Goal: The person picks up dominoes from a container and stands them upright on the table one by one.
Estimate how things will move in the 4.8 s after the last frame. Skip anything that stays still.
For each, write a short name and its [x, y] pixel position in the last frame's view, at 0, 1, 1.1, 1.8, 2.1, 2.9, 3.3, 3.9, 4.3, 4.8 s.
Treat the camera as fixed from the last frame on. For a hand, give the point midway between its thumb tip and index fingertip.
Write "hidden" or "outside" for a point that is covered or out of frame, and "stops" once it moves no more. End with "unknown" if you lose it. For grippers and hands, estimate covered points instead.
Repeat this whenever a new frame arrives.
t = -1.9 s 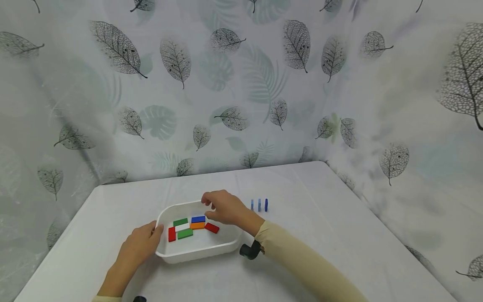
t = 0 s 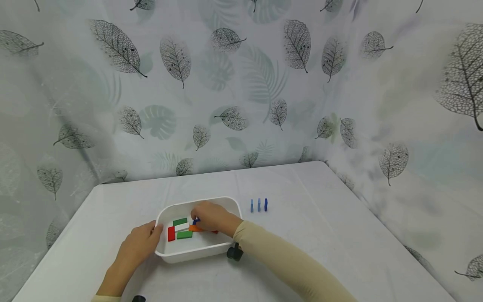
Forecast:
dark blue domino: [196, 221] [202, 221] [202, 220] [201, 216] [207, 213] [230, 202] [244, 197] [260, 194] [269, 192] [273, 196]
right hand: [197, 224] [201, 227] [202, 226] [201, 217] [207, 213] [230, 199] [245, 195] [262, 192] [271, 190] [276, 194]

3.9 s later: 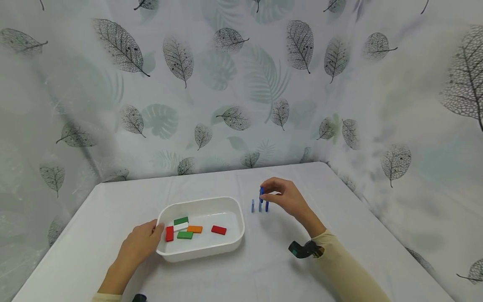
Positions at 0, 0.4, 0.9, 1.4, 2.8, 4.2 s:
dark blue domino: [262, 195] [270, 193] [275, 196] [275, 201] [277, 205] [277, 205]
right hand: [263, 192] [273, 190] [277, 194] [278, 200] [278, 193] [208, 219]

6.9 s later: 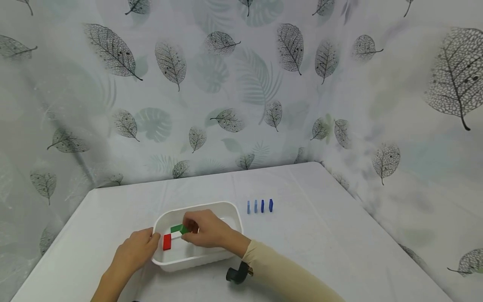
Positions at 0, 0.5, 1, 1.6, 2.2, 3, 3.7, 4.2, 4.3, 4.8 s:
green domino: [185, 230] [196, 221] [210, 212] [233, 205] [246, 209] [248, 216] [249, 218] stops
right hand: [186, 234] [198, 225] [211, 214] [234, 205] [247, 210] [249, 217] [250, 219] [250, 219] [249, 218] [249, 206]

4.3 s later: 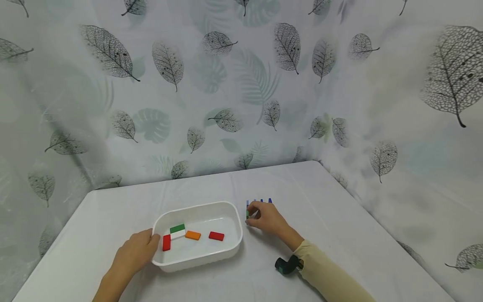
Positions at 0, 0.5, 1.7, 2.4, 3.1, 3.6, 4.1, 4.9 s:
right hand: [248, 218] [248, 206] [188, 220] [178, 227] [181, 233] [182, 235] [185, 239] [186, 239]

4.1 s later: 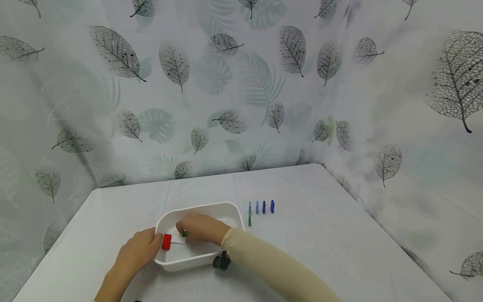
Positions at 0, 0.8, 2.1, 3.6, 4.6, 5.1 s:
green domino: [185, 233] [185, 233] [189, 222] [219, 210] [245, 206] [252, 207]
right hand: [188, 238] [189, 238] [189, 225] [218, 212] [244, 205] [252, 206]

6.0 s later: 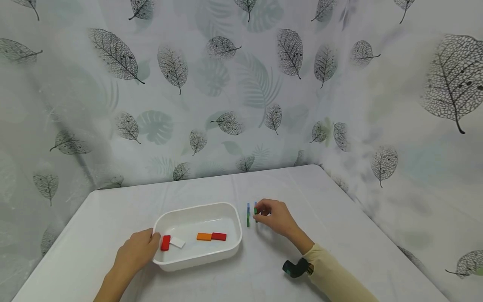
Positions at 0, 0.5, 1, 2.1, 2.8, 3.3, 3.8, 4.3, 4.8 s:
right hand: [256, 213] [257, 216] [257, 218] [256, 213] [232, 214] [217, 219] [210, 230] [212, 236] [216, 238]

